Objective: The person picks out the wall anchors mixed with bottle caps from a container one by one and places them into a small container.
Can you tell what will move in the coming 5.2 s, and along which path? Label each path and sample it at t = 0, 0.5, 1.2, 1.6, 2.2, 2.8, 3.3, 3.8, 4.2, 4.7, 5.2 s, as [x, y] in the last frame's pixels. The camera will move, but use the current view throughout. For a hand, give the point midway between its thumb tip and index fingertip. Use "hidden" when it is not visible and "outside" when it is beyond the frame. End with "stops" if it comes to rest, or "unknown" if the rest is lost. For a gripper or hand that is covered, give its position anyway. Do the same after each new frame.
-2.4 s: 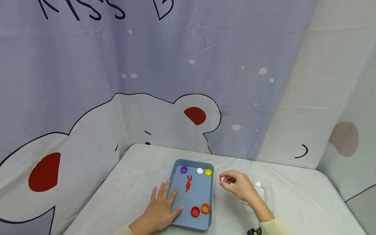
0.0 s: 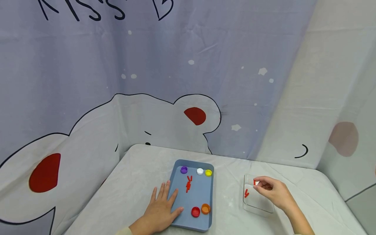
red wall anchor: [254, 183] [260, 183] [252, 193] stops
right hand: [250, 182] [255, 182] [255, 180] [245, 179] [233, 177] [223, 175] [213, 176] [202, 175] [197, 174] [191, 177] [189, 178]

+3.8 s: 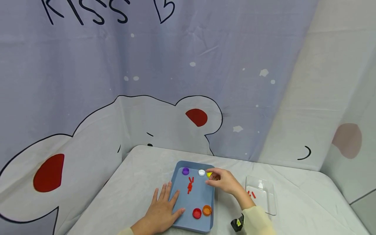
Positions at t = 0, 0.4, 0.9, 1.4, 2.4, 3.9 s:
right hand: [204, 176] [199, 175] [193, 178] [191, 179] [190, 179] [195, 177]

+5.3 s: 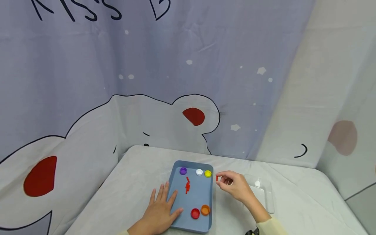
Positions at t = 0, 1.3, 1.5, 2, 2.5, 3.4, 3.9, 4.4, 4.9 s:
red wall anchor: [217, 178] [244, 184] [248, 184] [258, 186] [262, 186] [258, 194] stops
right hand: [214, 179] [240, 184] [245, 185] [255, 186] [258, 185] [249, 181] [238, 178] [226, 176] [214, 176]

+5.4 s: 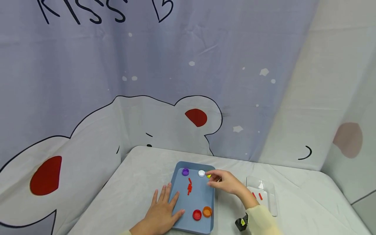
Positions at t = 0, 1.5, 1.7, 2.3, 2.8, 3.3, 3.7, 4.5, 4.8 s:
right hand: [204, 178] [189, 180] [188, 180] [188, 180] [188, 180] [188, 180] [189, 180] stops

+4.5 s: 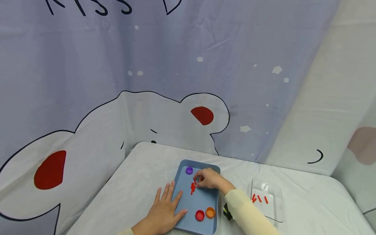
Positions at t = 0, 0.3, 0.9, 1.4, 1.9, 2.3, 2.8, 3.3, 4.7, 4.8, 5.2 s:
red wall anchor: [195, 182] [195, 182] [199, 179] [218, 180] [240, 184] [258, 191] [267, 194] [268, 208] stops
right hand: [193, 182] [193, 182] [197, 180] [215, 182] [237, 184] [254, 190] [264, 195] [259, 191] [214, 183] [212, 182] [203, 182]

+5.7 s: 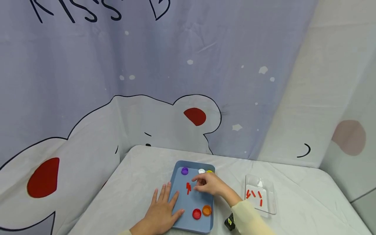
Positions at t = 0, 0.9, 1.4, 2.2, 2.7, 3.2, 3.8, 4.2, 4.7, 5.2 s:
red wall anchor: [190, 188] [190, 188] [190, 187] [190, 186] [190, 186] [191, 186] [198, 183] [206, 183] [219, 183] [232, 184]
right hand: [191, 184] [188, 187] [187, 186] [188, 186] [188, 186] [189, 186] [196, 184] [204, 184] [216, 183] [230, 184]

